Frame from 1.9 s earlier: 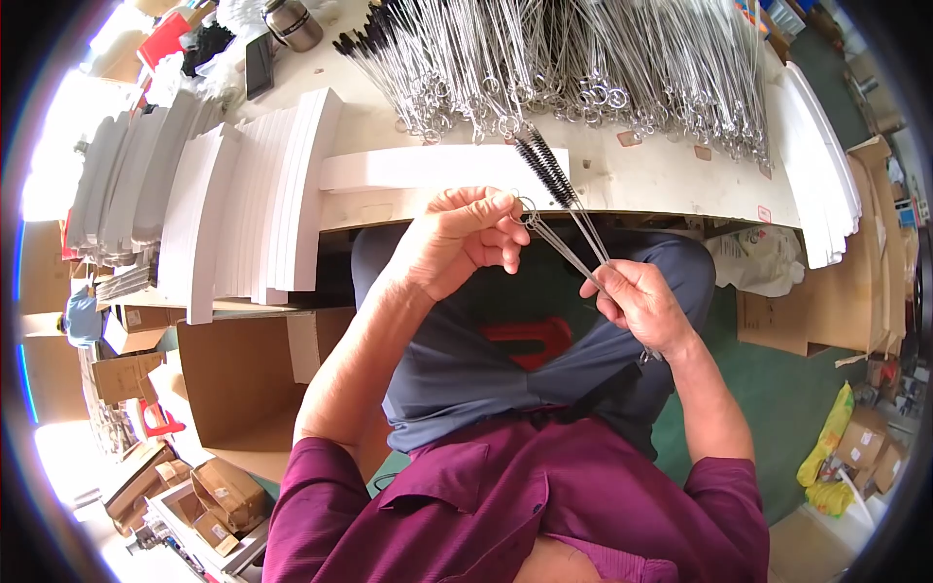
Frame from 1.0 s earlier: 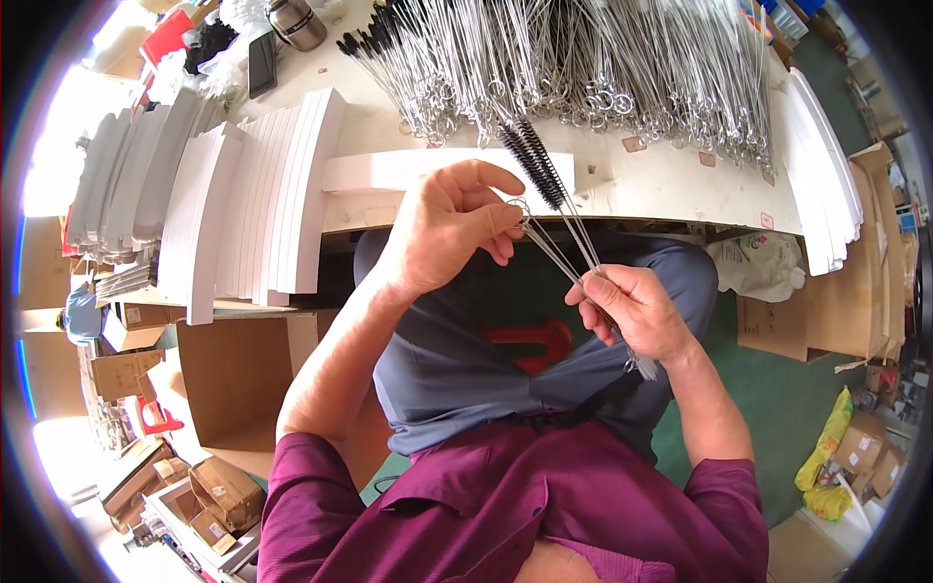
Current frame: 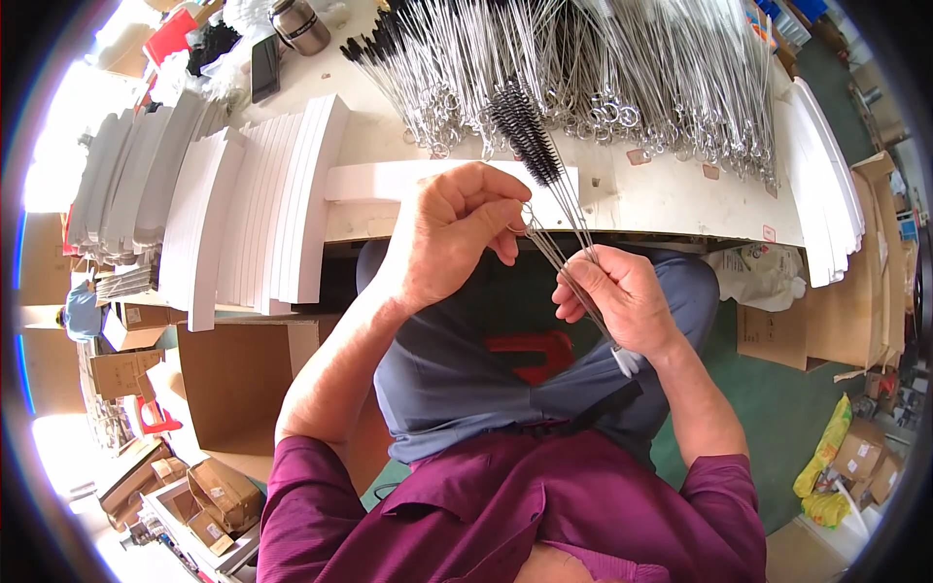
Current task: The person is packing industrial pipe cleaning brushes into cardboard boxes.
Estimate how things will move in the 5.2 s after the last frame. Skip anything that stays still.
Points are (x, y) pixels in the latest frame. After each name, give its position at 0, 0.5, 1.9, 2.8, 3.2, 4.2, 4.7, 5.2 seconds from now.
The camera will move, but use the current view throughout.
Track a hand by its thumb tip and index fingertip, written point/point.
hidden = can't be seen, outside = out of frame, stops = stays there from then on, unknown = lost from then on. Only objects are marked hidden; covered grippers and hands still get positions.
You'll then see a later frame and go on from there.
bundle of wire cleaning brushes: (569, 240) (551, 236) (542, 239) (563, 268) (562, 259) (654, 236) stops
long white cardboard box: (437, 171) (437, 171) (437, 171) (437, 171) (437, 171) (468, 182) (471, 208) (375, 107)
left hand: (510, 203)/(523, 197) (492, 177)/(505, 167) (455, 163)/(460, 153) (572, 268)/(579, 268) (572, 257)/(578, 263) (484, 241)/(461, 172) (465, 240)/(456, 190) (407, 146)/(410, 144)
right hand: (575, 260)/(563, 285) (563, 266)/(548, 294) (575, 289)/(563, 308) (590, 298)/(575, 341) (585, 290)/(575, 302) (666, 264)/(655, 253) (666, 266)/(656, 255) (677, 267)/(663, 255)

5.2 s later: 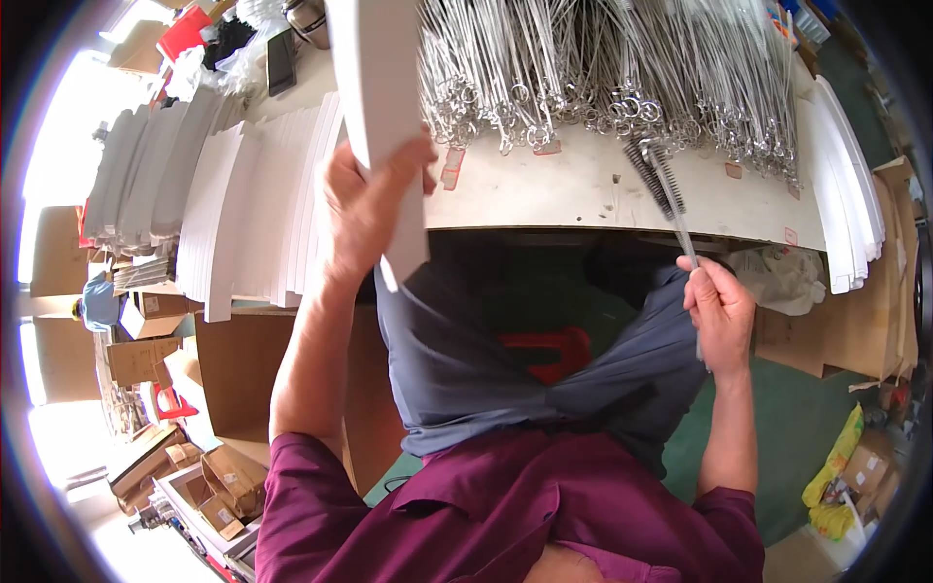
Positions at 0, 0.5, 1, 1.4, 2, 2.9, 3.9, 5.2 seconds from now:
bundle of wire cleaning brushes: (682, 236) (574, 290) (574, 288) (577, 285) (587, 285) (590, 329) (565, 309) (553, 312)
long white cardboard box: (382, 102) (385, 169) (394, 181) (396, 186) (444, 199) (459, 337) (477, 350) (512, 335)
left hand: (421, 141)/(425, 137) (353, 115)/(388, 111) (366, 139)/(409, 132) (368, 147)/(414, 145) (414, 160)/(463, 163) (526, 355)/(533, 290) (524, 348)/(517, 311) (544, 347)/(535, 285)
right hand: (698, 268)/(684, 255) (620, 326)/(609, 319) (616, 320)/(609, 312) (617, 310)/(615, 297) (578, 305)/(595, 252) (553, 348)/(557, 298) (586, 282)/(579, 276) (571, 327)/(556, 312)

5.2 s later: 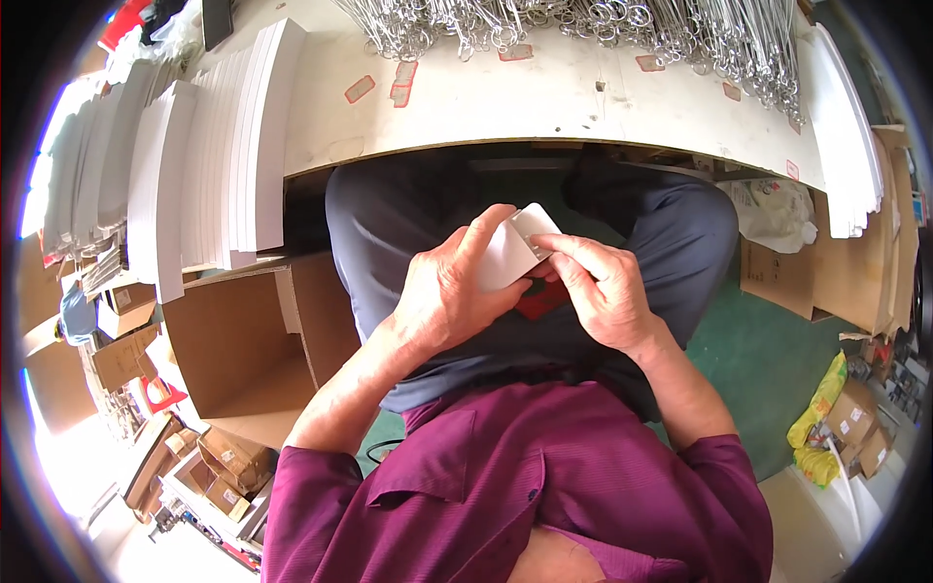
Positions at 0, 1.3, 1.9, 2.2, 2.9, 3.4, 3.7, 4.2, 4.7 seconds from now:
long white cardboard box: (484, 271) (489, 272) (488, 272) (487, 274) (478, 270) (342, 243) (175, 178) stops
left hand: (524, 282)/(508, 210) (516, 280)/(495, 227) (517, 282)/(497, 231) (513, 284)/(495, 230) (507, 275)/(490, 228) (353, 259)/(340, 233) (191, 171)/(180, 170) (154, 251)/(127, 291) (189, 230)/(181, 247)
right hand: (553, 257)/(534, 240) (511, 250)/(514, 247) (525, 234)/(526, 245) (520, 246)/(523, 250) (504, 263)/(497, 226) (545, 159)/(541, 142) (566, 112)/(563, 107) (578, 114)/(575, 109) (578, 120)/(577, 114)

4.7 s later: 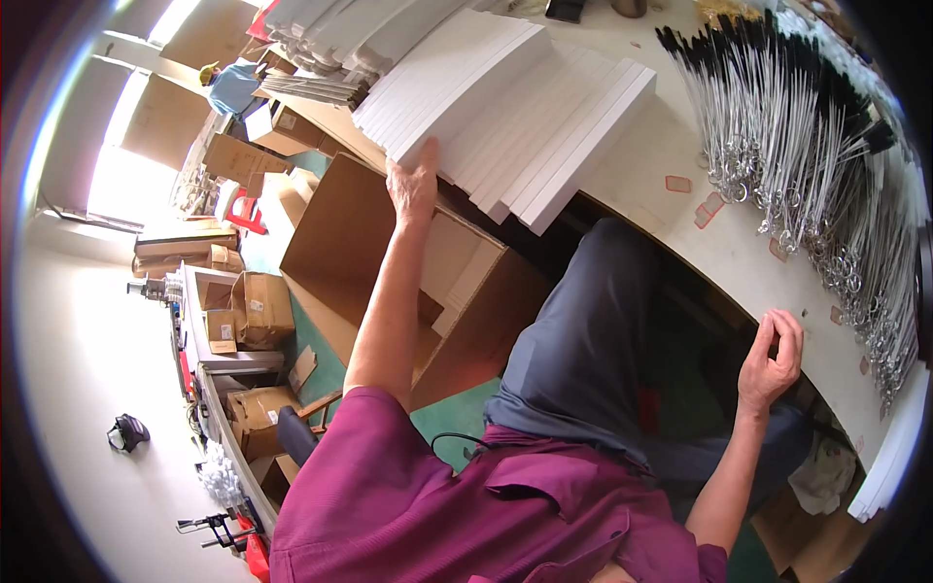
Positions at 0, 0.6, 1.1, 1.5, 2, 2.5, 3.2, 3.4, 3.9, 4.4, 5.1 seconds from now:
long white cardboard box: hidden hidden (898, 420) (898, 423) (877, 305) (720, 315) (693, 306) (682, 304) (685, 309) (689, 316) (706, 313)
left hand: (435, 140)/(405, 143) (571, 224)/(580, 204) (658, 216)/(666, 203) (660, 219)/(668, 204) (681, 263)/(695, 254) (735, 363)/(785, 321) (714, 344)/(759, 312) (703, 341)/(748, 309) (701, 348)/(747, 319) (709, 352)/(747, 322) (707, 350)/(741, 305)
right hand: (771, 317)/(772, 313) (803, 350)/(810, 346) (858, 479)/(878, 477) (861, 482)/(877, 484) (839, 445)/(876, 434) (761, 402)/(789, 360) (759, 378)/(787, 363) (759, 376)/(769, 362) (771, 378)/(758, 369) (739, 389)/(783, 352) (737, 367)/(767, 327)

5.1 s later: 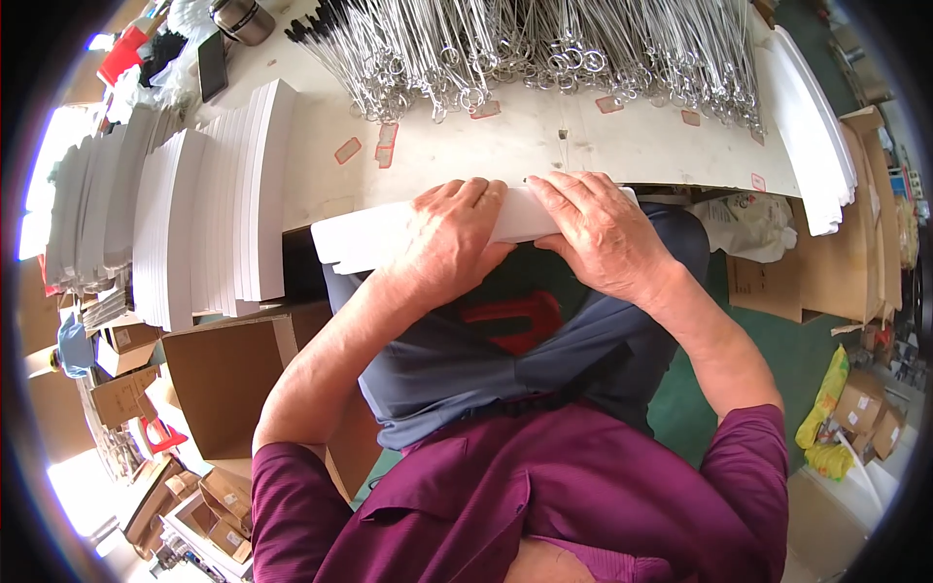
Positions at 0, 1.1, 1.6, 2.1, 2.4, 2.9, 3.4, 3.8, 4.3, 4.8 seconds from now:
long white cardboard box: (474, 222) (483, 172) (487, 212) (443, 277) (457, 299) (455, 322) (450, 334) (449, 344) (449, 346) (469, 325)
left hand: (502, 250)/(497, 186) (472, 218)/(447, 148) (417, 255)/(404, 209) (483, 284)/(453, 248) (489, 304)/(466, 260) (504, 308)/(493, 240) (503, 307)/(488, 254) (501, 311)/(490, 276) (506, 311)/(480, 256) (513, 314)/(486, 245)
right hand: (545, 239)/(540, 181) (538, 198)/(532, 140) (597, 199)/(586, 158) (554, 249)/(566, 207) (531, 268)/(538, 234) (509, 289)/(507, 287) (511, 294)/(509, 292) (512, 290)/(509, 262) (499, 297)/(496, 274) (500, 282)/(506, 281)

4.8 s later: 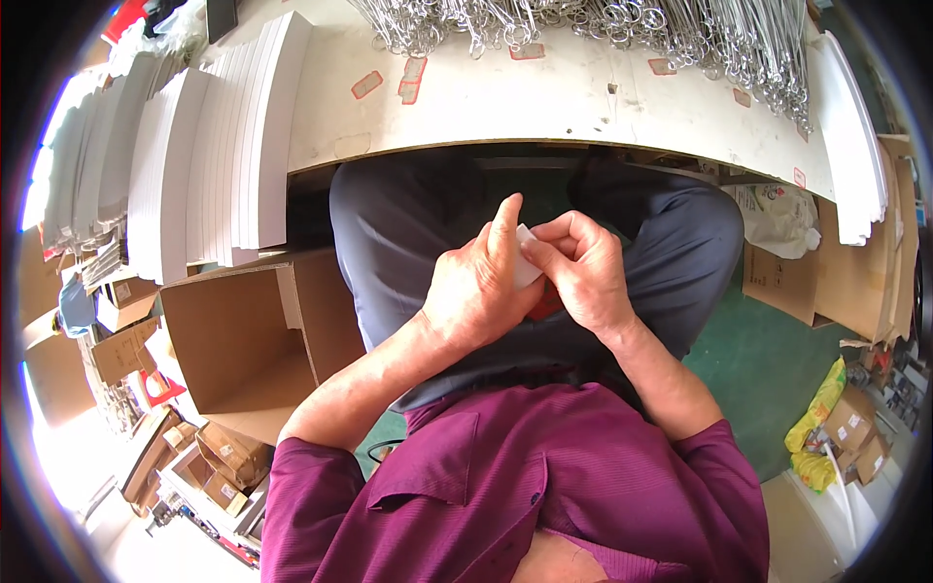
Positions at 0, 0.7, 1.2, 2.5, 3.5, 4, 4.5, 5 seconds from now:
long white cardboard box: (488, 284) (447, 291) (450, 286) (353, 218) (256, 130) stops
few thin black-tipped wire brushes: hidden hidden hidden hidden (370, 17) (355, 7) outside outside
left hand: (537, 276)/(515, 199) (519, 283)/(513, 231) (515, 281)/(504, 228) (427, 239)/(382, 196) (400, 59)/(401, 53) (375, 46)/(372, 53) outside (208, 15)/(204, 26)
right hand: (527, 240)/(533, 240) (544, 228)/(548, 245) (523, 253)/(525, 222) (561, 144)/(557, 123) (594, 106)/(597, 104) (592, 103)/(593, 97) (400, 40)/(398, 14) (370, 26)/(383, 0)

